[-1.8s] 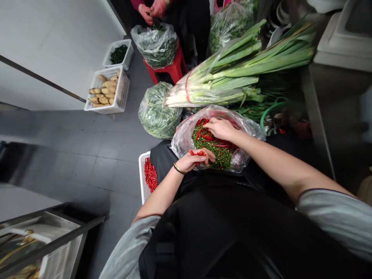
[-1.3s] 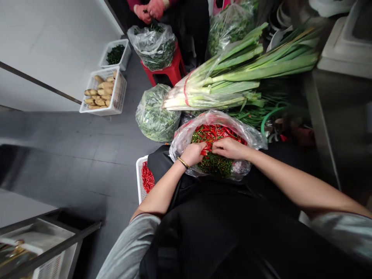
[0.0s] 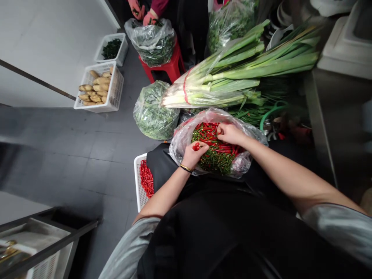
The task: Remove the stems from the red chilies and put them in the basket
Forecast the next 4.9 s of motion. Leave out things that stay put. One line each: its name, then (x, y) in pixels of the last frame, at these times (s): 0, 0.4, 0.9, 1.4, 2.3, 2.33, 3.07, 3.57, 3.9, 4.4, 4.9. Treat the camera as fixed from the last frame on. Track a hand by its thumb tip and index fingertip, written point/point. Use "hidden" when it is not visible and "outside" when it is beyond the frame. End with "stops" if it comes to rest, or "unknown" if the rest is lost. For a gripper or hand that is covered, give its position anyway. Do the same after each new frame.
handful of red chilies: (196, 146) (210, 163) (206, 170) (204, 151) (200, 155) (201, 153) (201, 151) (196, 147) (195, 156) (198, 164) (195, 156)
left hand: (210, 147)/(204, 149) (218, 168)/(212, 169) (216, 181)/(212, 179) (218, 157)/(213, 154) (213, 161)/(210, 158) (216, 161)/(212, 156) (213, 151)/(210, 150) (202, 147)/(203, 145) (202, 152)/(201, 154) (203, 159)/(207, 157) (204, 152)/(199, 153)
right hand: (218, 137)/(217, 136) (217, 163)/(221, 167) (221, 154)/(219, 162) (216, 145)/(219, 151) (223, 139)/(224, 141) (223, 140)/(224, 143) (217, 150)/(220, 146) (215, 140)/(219, 131) (219, 151)/(219, 149) (226, 146)/(226, 142) unknown

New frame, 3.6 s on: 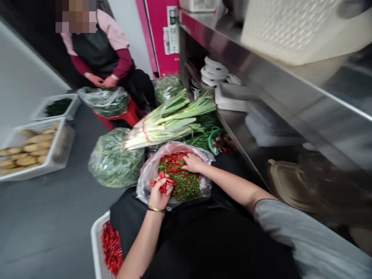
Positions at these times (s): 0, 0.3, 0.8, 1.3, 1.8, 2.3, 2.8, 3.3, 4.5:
handful of red chilies: (162, 183) (164, 192) (169, 199) (165, 192) (172, 191) (179, 199) (171, 192) (170, 188) (170, 193)
left hand: (167, 181)/(168, 179) (169, 185)/(170, 188) (172, 193)/(176, 189) (171, 185)/(168, 188) (182, 186)/(179, 191) (190, 201)/(186, 198) (181, 190)/(176, 193) (179, 183)/(176, 183) (180, 191)/(176, 194)
right hand: (181, 170)/(183, 161) (187, 179)/(188, 177) (192, 172)/(192, 168) unknown

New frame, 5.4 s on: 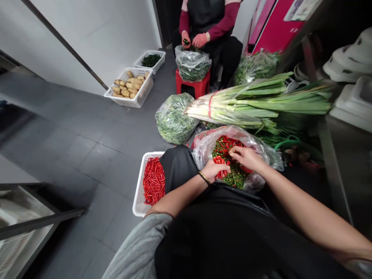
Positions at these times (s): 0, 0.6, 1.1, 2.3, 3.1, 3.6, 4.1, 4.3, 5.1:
handful of red chilies: hidden hidden hidden hidden hidden hidden (226, 162) (226, 161) (227, 155)
red chili: hidden hidden hidden hidden (244, 155) (236, 162) hidden hidden hidden
left hand: (232, 167)/(229, 169) (232, 169)/(233, 167) (227, 162)/(226, 159) (231, 169)/(228, 170) (152, 172)/(146, 172) (240, 157)/(233, 163) (235, 165)/(231, 166) (243, 179)/(241, 178) (229, 155)/(230, 160)
right hand: (230, 154)/(230, 156) (230, 153)/(225, 145) (248, 154)/(248, 157) (227, 152)/(229, 160) (238, 157)/(237, 157) (237, 169)/(237, 175) (255, 156)/(250, 157) (245, 178)/(244, 176) (233, 164)/(234, 162)

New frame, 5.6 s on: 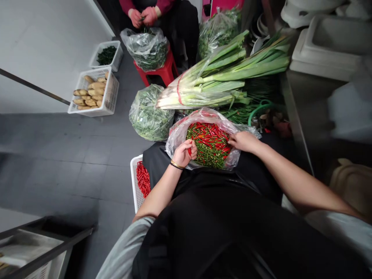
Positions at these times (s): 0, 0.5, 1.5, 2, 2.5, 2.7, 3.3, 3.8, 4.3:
handful of red chilies: (190, 151) (199, 149) (195, 153) (202, 150) (195, 155) (197, 151) (193, 153) (204, 153) (196, 159)
left hand: (193, 145)/(193, 146) (204, 141)/(202, 146) (201, 145)/(200, 150) (210, 147)/(206, 150) (202, 146)/(200, 148) (206, 147)/(204, 148) (195, 142)/(196, 147) (218, 155)/(210, 158) (202, 152)/(204, 156)
right hand: (227, 142)/(231, 143) (218, 140)/(219, 142) (214, 150)/(214, 151) (214, 154)/(217, 156) (218, 135)/(219, 134) (214, 145)/(215, 145) (218, 140)/(218, 141) (212, 146)/(213, 147) (219, 144)/(221, 143)

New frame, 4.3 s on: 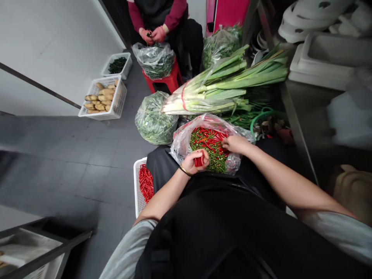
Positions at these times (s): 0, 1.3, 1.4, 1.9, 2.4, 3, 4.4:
handful of red chilies: (199, 160) (204, 156) (206, 156) (200, 161) (201, 156) stops
left hand: (204, 154)/(207, 158) (215, 154)/(211, 154) (218, 156)/(213, 158) (204, 154)/(207, 156) (213, 155)/(205, 158) (210, 159)/(206, 159) (209, 150)/(210, 154)
right hand: (222, 148)/(224, 148) (213, 144)/(218, 148) (213, 148)/(217, 153) (205, 142)/(210, 143) (206, 150)/(208, 152) (204, 142)/(204, 143) (213, 162)/(208, 158)

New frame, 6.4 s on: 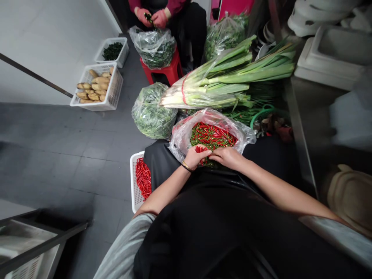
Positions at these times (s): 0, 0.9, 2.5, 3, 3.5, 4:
handful of red chilies: (201, 153) (199, 151) (193, 151) hidden hidden hidden
red chili: hidden hidden hidden hidden (210, 152) (208, 164)
left hand: (213, 151)/(207, 153) (211, 152)/(206, 150) (200, 146)/(200, 146) (141, 170)/(136, 168) (213, 148)/(211, 153) (216, 156)/(212, 160)
right hand: (211, 159)/(211, 160) (210, 156)/(215, 163) (206, 166)/(204, 169) (206, 141)/(207, 140) (213, 159)/(208, 158) (210, 153)/(216, 159)

